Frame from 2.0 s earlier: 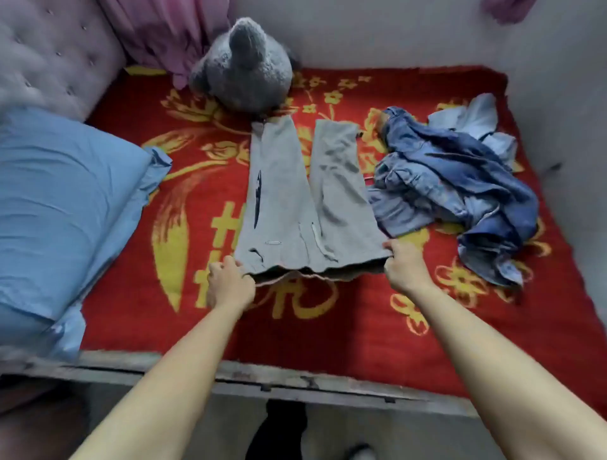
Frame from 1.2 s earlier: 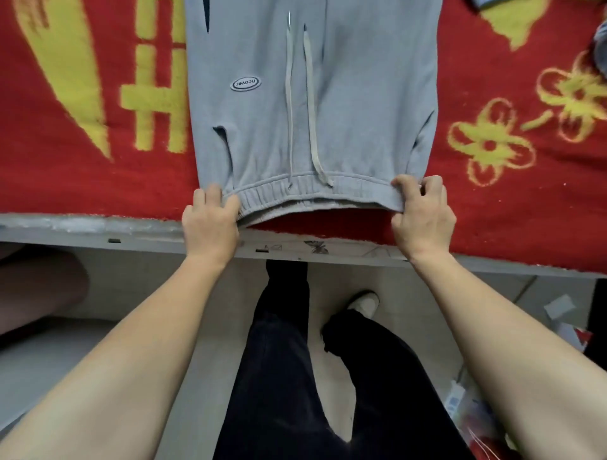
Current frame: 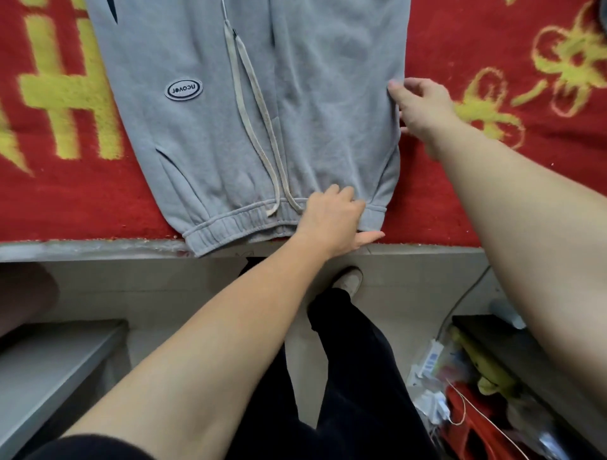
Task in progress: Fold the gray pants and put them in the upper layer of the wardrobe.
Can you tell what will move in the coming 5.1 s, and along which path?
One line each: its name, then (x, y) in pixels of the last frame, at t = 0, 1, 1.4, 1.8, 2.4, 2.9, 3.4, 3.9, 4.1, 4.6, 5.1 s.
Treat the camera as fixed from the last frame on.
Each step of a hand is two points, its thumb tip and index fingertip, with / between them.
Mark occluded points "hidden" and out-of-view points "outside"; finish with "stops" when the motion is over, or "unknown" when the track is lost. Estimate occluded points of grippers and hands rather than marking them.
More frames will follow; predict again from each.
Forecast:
gray sweatpants: (275, 109) (195, 92) (175, 96) (201, 88) (201, 63) (206, 45) (217, 19) (190, 19) (193, 23) outside outside
left hand: (381, 233)/(348, 211) (190, 238)/(192, 243) (151, 223)/(153, 213) (170, 193)/(164, 195) (152, 118)/(140, 133) (162, 159)/(136, 151) outside outside outside/(94, 6) outside outside
right hand: (390, 82)/(392, 89) (137, 113)/(149, 87) (197, 80)/(199, 72) (237, 150)/(247, 99) (244, 88)/(261, 105) (274, 104)/(300, 95) outside outside outside outside outside

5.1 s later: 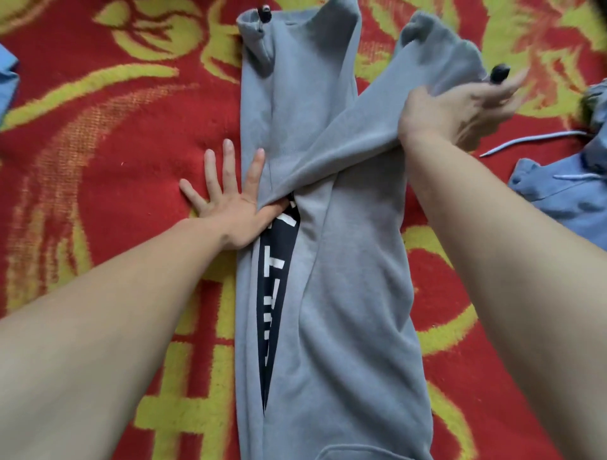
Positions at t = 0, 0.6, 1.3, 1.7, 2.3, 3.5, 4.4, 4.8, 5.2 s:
gray sweatpants: (337, 256) (336, 239) (327, 222) (320, 225) (326, 232) (319, 235) (320, 233) (321, 273) (334, 324)
left hand: (285, 202)/(258, 147) (294, 209)/(256, 147) (292, 208)/(256, 148) (289, 204)/(256, 148) (293, 204)/(256, 146) (216, 153)/(211, 123) (223, 155)/(214, 123) (254, 46)/outside (195, 41)/outside
right hand: (432, 90)/(513, 81) (377, 59)/outside (245, 21)/(267, 29) (251, 15)/outside (378, 28)/(384, 28) (257, 91)/(261, 52) (320, 19)/(311, 13) (372, 12)/outside (451, 24)/(459, 11)

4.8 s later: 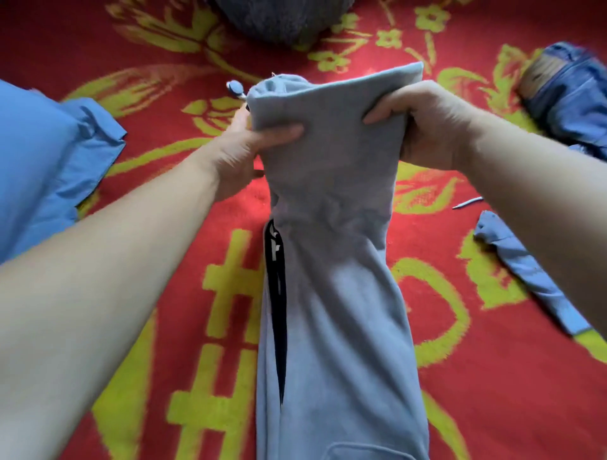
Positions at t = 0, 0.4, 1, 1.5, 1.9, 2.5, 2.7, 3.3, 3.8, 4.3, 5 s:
gray sweatpants: (337, 275) (346, 311) (346, 411) (344, 406) (341, 372) (341, 370) (341, 368) (354, 438) outside outside outside
left hand: (305, 136)/(282, 109) (279, 134)/(274, 109) (278, 342)/(291, 326) (305, 287)/(307, 256) (315, 243)/(305, 211) (287, 243)/(254, 244) (297, 270)/(288, 258) (291, 354)/(287, 336) outside/(268, 449) (321, 433)/(313, 381) outside
right hand: (368, 124)/(351, 113) (410, 130)/(415, 123) (401, 339)/(389, 319) (389, 291)/(386, 263) (353, 266)/(365, 234) (355, 245)/(390, 224) (357, 244)/(367, 242) (409, 350)/(418, 329) outside outside/(363, 403) outside

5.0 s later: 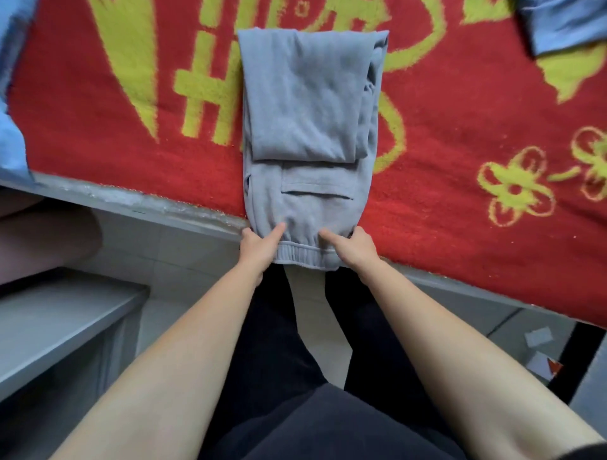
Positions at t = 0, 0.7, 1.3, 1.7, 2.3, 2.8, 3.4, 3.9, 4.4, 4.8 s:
gray sweatpants: (311, 152) (305, 197) (311, 145) (310, 140) (310, 140) (250, 94) hidden hidden hidden hidden
left hand: (283, 224)/(255, 229) (269, 267)/(257, 266) (268, 163)/(273, 123) (283, 155)/(283, 125) (279, 177)/(293, 143) (192, 120)/(201, 71) unknown
right hand: (320, 229)/(342, 233) (313, 276)/(319, 276) (341, 155)/(347, 125) (328, 175)/(330, 141) (330, 175)/(329, 146) (307, 106)/(291, 60) unknown

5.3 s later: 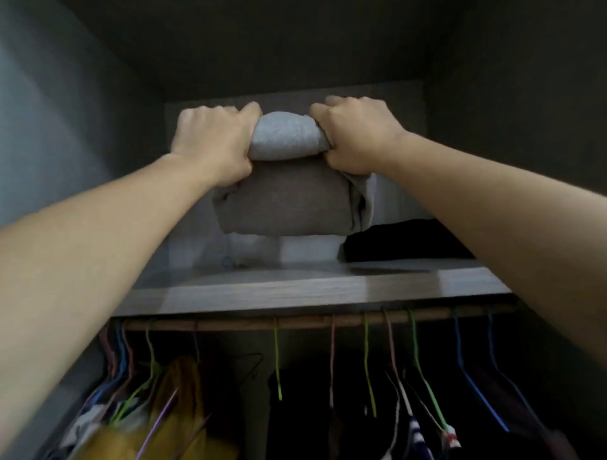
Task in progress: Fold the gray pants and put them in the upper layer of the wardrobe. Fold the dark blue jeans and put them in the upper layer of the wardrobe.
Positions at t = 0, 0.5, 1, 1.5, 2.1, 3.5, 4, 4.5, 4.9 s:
gray sweatpants: (289, 177) (259, 221) (275, 243) (271, 253) (271, 253) hidden hidden hidden hidden
left hand: (243, 156)/(247, 123) (247, 238)/(256, 215) (250, 266)/(272, 244) (243, 185)/(239, 158) (273, 182)/(248, 140) unknown
right hand: (326, 149)/(317, 123) (315, 224)/(301, 208) (325, 259)/(317, 248) (344, 192)/(350, 170) (450, 182)/(459, 133) unknown

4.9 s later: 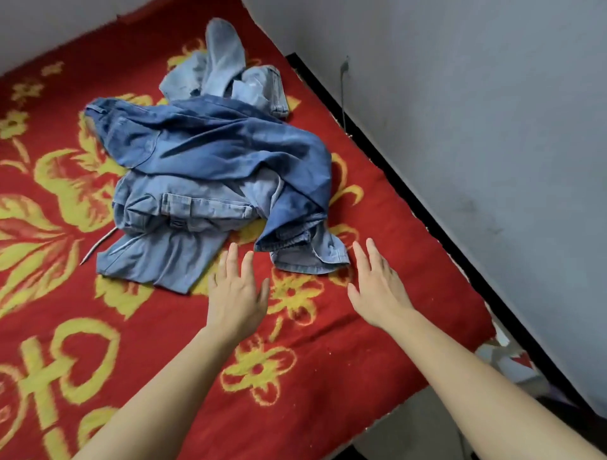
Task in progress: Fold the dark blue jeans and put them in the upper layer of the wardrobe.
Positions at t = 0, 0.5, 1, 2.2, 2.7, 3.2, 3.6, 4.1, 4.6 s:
dark blue jeans: (228, 142) (298, 188) (264, 246) (202, 296) (179, 320) (171, 349) (156, 356) (101, 435) outside
light blue cargo jeans: (190, 213) (202, 216) (184, 230) (260, 339) stops
left hand: (268, 278)/(248, 251) (267, 256)/(268, 252) (223, 351)/(223, 359) (69, 426)/(82, 414) (151, 344)/(135, 327) (152, 399)/(142, 401) (41, 367)/(40, 368) outside unknown
right hand: (350, 282)/(359, 241) (341, 278)/(334, 272) (320, 284)/(323, 273) (204, 356)/(193, 326) (219, 419)/(223, 426) (122, 269)/(182, 257) (149, 315)/(146, 298) (52, 423)/(51, 408) unknown

